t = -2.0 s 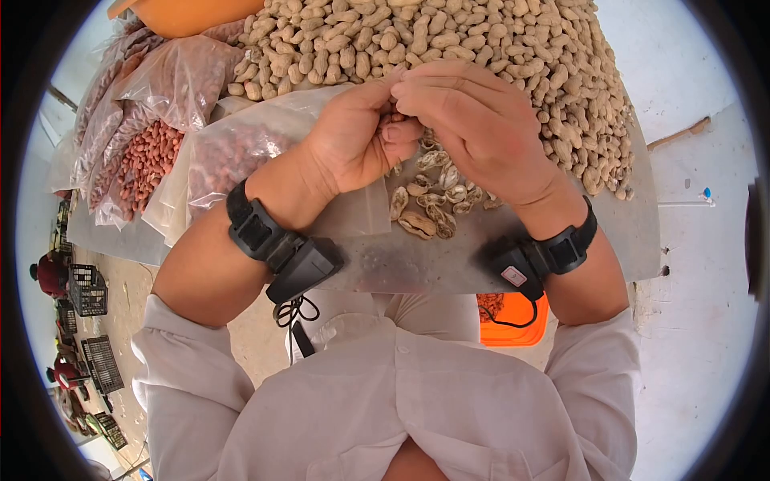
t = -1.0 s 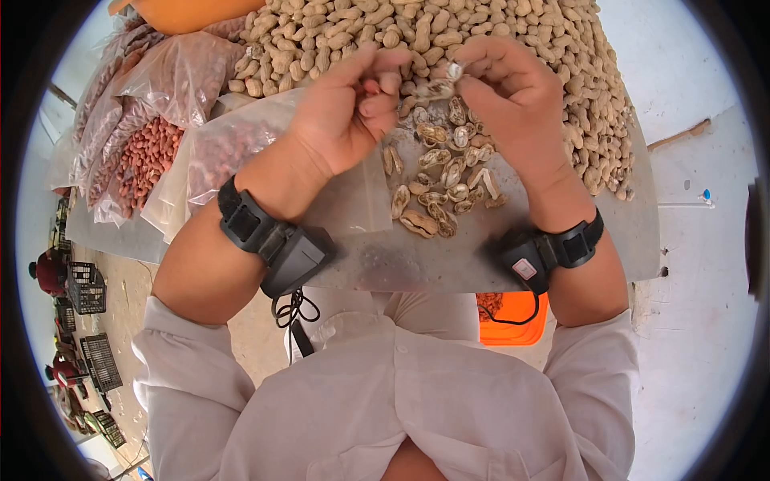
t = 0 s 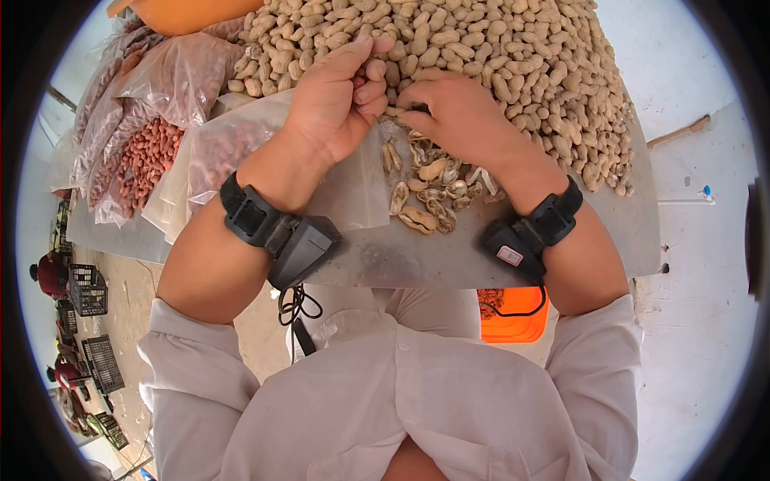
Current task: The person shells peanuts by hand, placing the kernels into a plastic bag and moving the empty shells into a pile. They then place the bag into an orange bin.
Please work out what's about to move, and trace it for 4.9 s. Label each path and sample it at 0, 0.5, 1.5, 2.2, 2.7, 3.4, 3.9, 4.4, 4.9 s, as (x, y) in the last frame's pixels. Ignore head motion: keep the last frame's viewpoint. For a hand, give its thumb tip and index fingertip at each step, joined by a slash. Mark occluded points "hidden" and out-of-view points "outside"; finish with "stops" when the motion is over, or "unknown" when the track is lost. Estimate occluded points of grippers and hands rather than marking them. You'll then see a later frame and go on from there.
handful of red peanut kernels: (360, 79) (367, 82) (384, 88) (385, 95) (386, 99) (364, 84) (371, 85) (379, 85) (387, 86)
peanut pod: (395, 112) (430, 69) (429, 77) (427, 75) (422, 94) hidden hidden hidden hidden
peanut pod: hidden hidden hidden hidden hidden hidden (437, 76) (429, 76) (420, 83)
left hand: (364, 42)/(389, 45) (418, 73)/(427, 68) (418, 87)/(418, 89) (406, 70)/(416, 73) (396, 70)/(404, 87) (374, 52)/(391, 56) (409, 69)/(415, 74) (420, 80)/(423, 79) (416, 88)/(417, 88)
right hand: (407, 118)/(410, 107) (445, 78)/(439, 71) (439, 87)/(439, 92) (434, 83)/(434, 73) (434, 85)/(422, 78) (436, 109)/(434, 110) (446, 85)/(446, 76) (436, 90)/(434, 73) (434, 96)/(429, 84)

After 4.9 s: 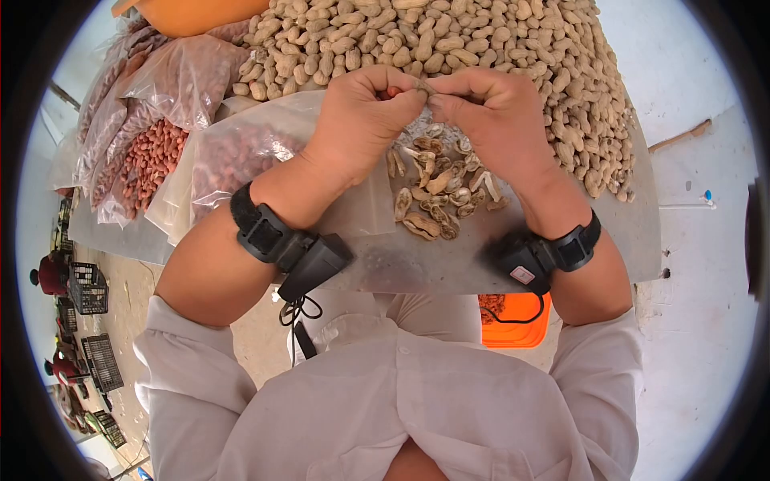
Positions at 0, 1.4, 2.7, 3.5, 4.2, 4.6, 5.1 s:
handful of red peanut kernels: (392, 93) hidden hidden hidden (387, 103) (371, 94) (368, 92)
handful of empty peanut shells: (448, 166) (448, 166) (445, 151) (445, 148) (461, 165) stops
left hand: (421, 95)/(421, 95) (417, 96)/(429, 97) (392, 67)/(410, 70) (397, 71)/(414, 73) (397, 66)/(415, 87) (375, 53)/(395, 65) (372, 50)/(392, 60)
right hand: (438, 104)/(433, 92) (433, 90)/(431, 86) (450, 159)/(442, 150) (445, 154)/(448, 148) (441, 80)/(435, 67) (442, 95)/(419, 72) (442, 104)/(415, 86)

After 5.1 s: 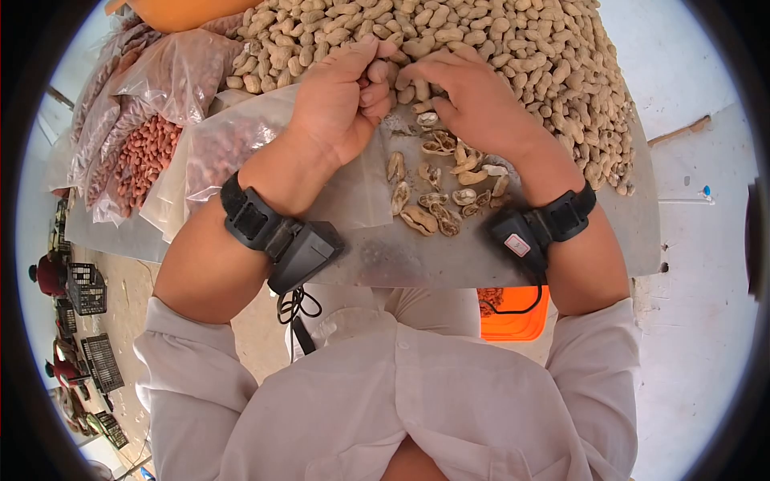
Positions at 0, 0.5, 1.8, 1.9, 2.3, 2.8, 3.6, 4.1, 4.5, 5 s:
handful of red peanut kernels: (365, 82) (367, 82) (379, 79) hidden hidden hidden hidden (401, 115) (393, 98) (381, 88)
peanut pod with dark interior: hidden hidden (416, 74) (418, 73) (422, 75) (434, 65) (442, 73) (431, 152) stops
left hand: (368, 40)/(389, 50) (371, 42)/(393, 49) (420, 74)/(422, 76) (419, 71)/(423, 74) (415, 68)/(426, 69) (411, 63)/(428, 53) (415, 70)/(434, 59) (418, 69)/(450, 101) (398, 50)/(429, 87) (394, 53)/(412, 64)
right hand: (440, 94)/(413, 76) (438, 85)/(419, 76) (427, 90)/(429, 88) (428, 92)/(429, 94) (436, 80)/(426, 85) (458, 59)/(438, 62) (477, 65)/(450, 56) (480, 71)/(462, 61) (458, 82)/(438, 73) (446, 94)/(437, 81)

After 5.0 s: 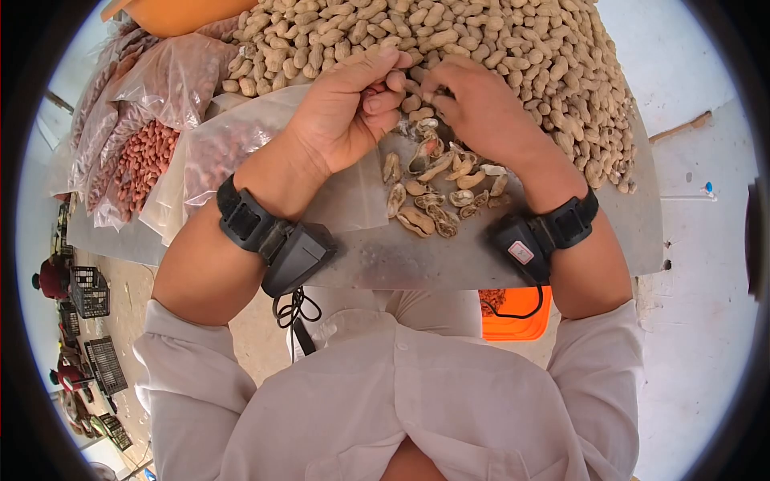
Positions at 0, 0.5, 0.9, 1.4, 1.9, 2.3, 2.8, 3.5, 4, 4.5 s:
handful of red peanut kernels: (374, 89) (375, 84) (376, 81) (382, 87) (377, 79) hidden hidden (363, 81) (363, 76) hidden
peanut pod: (430, 94) (434, 75) (421, 75) (420, 84) (426, 75) (436, 65) (454, 52) hidden hidden hidden
peanut pod: hidden hidden hidden hidden hidden hidden hidden (412, 99) (407, 104) (427, 92)
left hand: (386, 53)/(405, 63) (418, 80)/(433, 65) (420, 72)/(425, 75) (425, 86)/(427, 88) (418, 74)/(420, 78) (401, 58)/(412, 55) (424, 90)/(444, 93) (370, 42)/(397, 50) (364, 39)/(393, 48) (394, 65)/(409, 63)
right hand: (441, 93)/(432, 80) (454, 56)/(429, 51) (439, 68)/(424, 49) (420, 85)/(410, 80) (430, 86)/(420, 68) (449, 69)/(436, 50) (460, 65)/(442, 40) (460, 94)/(447, 90) (428, 118)/(423, 111) (440, 89)/(436, 86)

